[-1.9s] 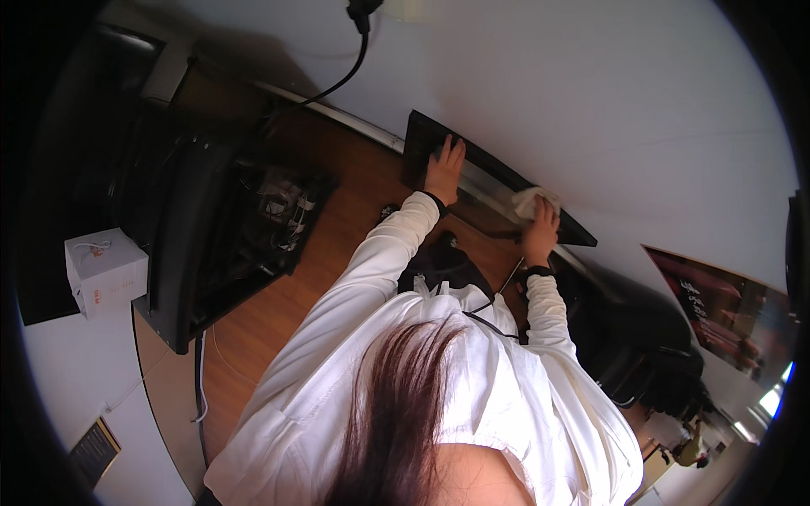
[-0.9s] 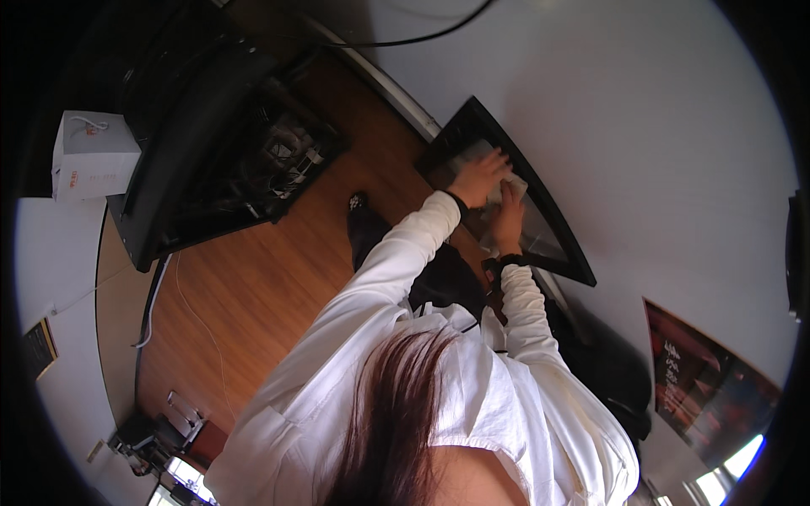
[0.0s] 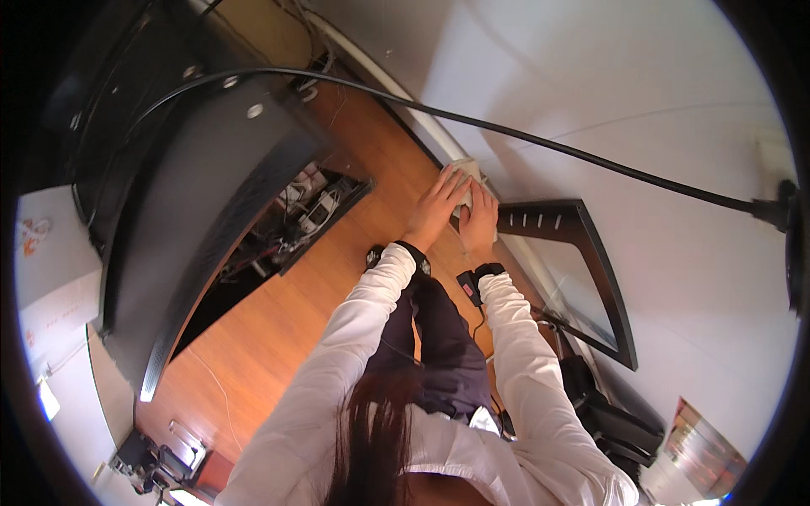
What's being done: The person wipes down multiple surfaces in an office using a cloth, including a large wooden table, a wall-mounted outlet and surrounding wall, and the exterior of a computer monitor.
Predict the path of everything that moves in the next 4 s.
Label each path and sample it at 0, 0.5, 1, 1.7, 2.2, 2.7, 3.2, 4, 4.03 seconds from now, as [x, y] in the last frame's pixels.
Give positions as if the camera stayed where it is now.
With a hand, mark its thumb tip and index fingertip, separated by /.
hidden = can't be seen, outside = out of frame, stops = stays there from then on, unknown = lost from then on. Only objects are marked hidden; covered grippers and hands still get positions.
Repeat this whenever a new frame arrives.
beige cleaning cloth: [464, 178] [462, 169] [464, 164] [477, 125] [485, 107] [490, 116] [524, 108] [525, 209] [521, 214]
left hand: [452, 202]/[467, 178] [450, 174]/[458, 160] [450, 176]/[455, 157] [473, 150]/[478, 128] [477, 127]/[484, 111] [482, 131]/[487, 114] [510, 150]/[517, 115] [487, 196]/[492, 171] [487, 205]/[483, 171]
right hand: [463, 209]/[472, 180] [453, 188]/[457, 168] [453, 185]/[456, 162] [480, 161]/[479, 139] [493, 137]/[486, 115] [503, 145]/[494, 122] [530, 146]/[524, 128] [519, 238]/[513, 232] [514, 250]/[509, 244]

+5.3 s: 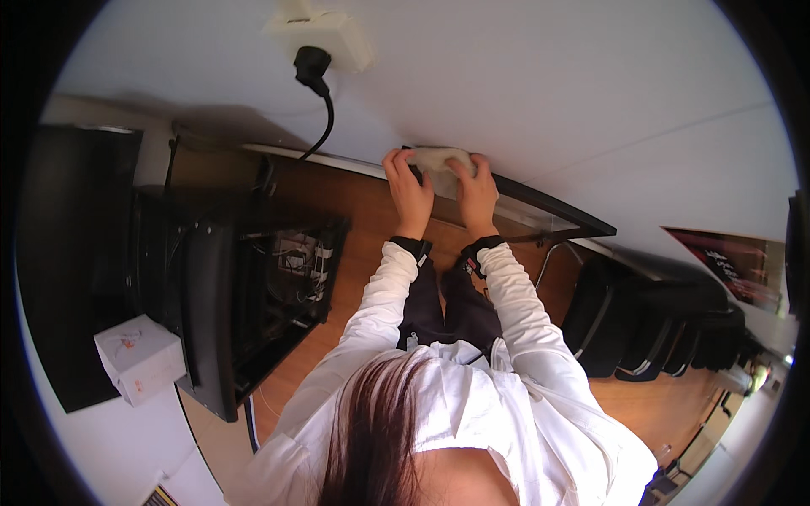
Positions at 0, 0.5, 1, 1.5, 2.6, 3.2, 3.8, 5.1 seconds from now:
beige cleaning cloth: [440, 166] [524, 197] [579, 230] [597, 233] [693, 222] [692, 224] [668, 223] [405, 109]
left hand: [428, 173]/[419, 154] [497, 217]/[519, 194] [550, 237]/[566, 214] [559, 246]/[579, 216] [671, 244]/[694, 228] [660, 246]/[690, 233] [646, 246]/[672, 229] [432, 152]/[419, 123]
right hand: [464, 181]/[459, 161] [528, 211]/[527, 196] [591, 241]/[595, 227] [587, 242]/[610, 232] [684, 243]/[701, 232] [696, 246]/[709, 235] [676, 238]/[686, 226] [417, 138]/[413, 104]

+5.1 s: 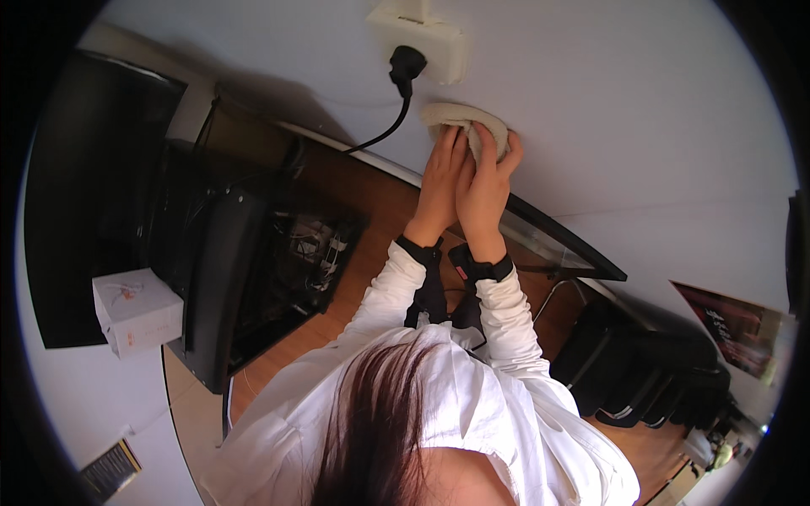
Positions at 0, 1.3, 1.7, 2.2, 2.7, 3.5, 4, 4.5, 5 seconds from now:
beige cleaning cloth: [468, 126] [522, 102] [594, 124] [696, 256] [624, 116] [667, 222] [695, 300] [695, 302] [683, 303]
left hand: [482, 172]/[477, 142] [512, 164]/[515, 121] [585, 191]/[599, 142] [677, 297]/[701, 279] [601, 180]/[626, 147] [639, 255]/[667, 241] [669, 319]/[694, 310] [672, 317]/[693, 312] [659, 322]/[682, 311]
right hand: [475, 157]/[480, 125] [522, 134]/[541, 102] [606, 167]/[631, 138] [690, 283]/[709, 281] [617, 176]/[662, 143] [660, 254]/[689, 240] [691, 309]/[708, 307] [690, 311]/[707, 313] [678, 316]/[696, 314]

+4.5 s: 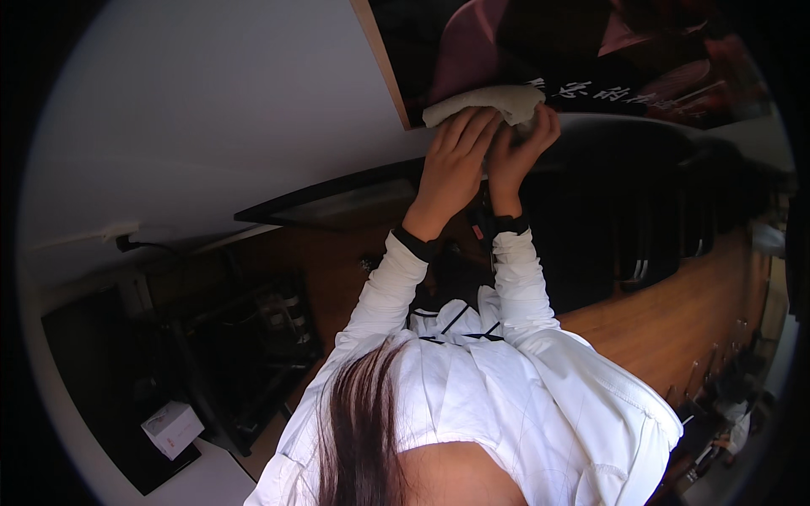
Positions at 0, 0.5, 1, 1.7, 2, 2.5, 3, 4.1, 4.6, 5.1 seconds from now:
beige cleaning cloth: [491, 106] [495, 120] [479, 124] [428, 134] [427, 132] [438, 136] [448, 133] [438, 128] [442, 136] [440, 152]
left hand: [476, 153]/[494, 119] [485, 169]/[496, 131] [479, 167]/[484, 135] [441, 156]/[429, 132] [439, 155]/[428, 128] [448, 160]/[441, 134] [459, 162]/[452, 134] [452, 151]/[444, 128] [458, 167]/[447, 134] [447, 191]/[445, 161]
right hand: [510, 119]/[531, 97] [516, 137]/[535, 112] [492, 148]/[519, 124] [527, 131]/[527, 121] [547, 123]/[550, 119] [562, 142]/[562, 138] [553, 135]/[553, 132] [462, 130]/[455, 128] [459, 133]/[458, 127] [458, 154]/[453, 149]

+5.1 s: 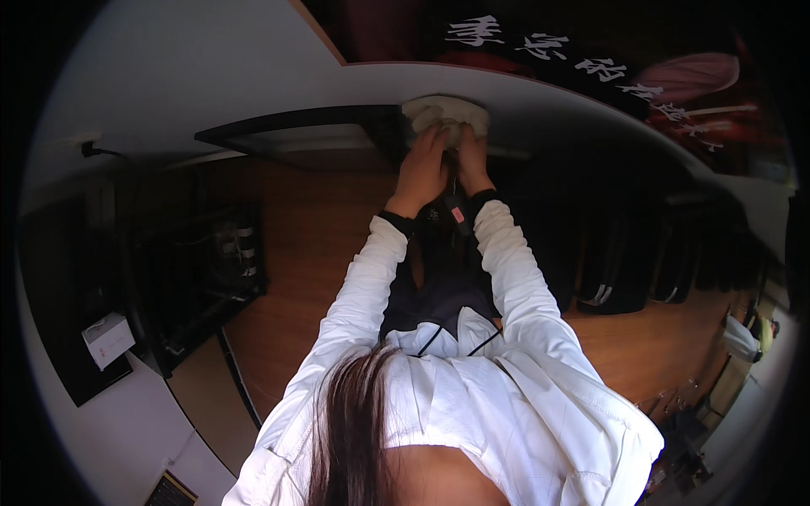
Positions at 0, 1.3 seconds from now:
beige cleaning cloth: [445, 119] [441, 277]
left hand: [441, 162]/[449, 130] [433, 304]/[434, 287]
right hand: [464, 126]/[459, 120] [453, 287]/[455, 277]

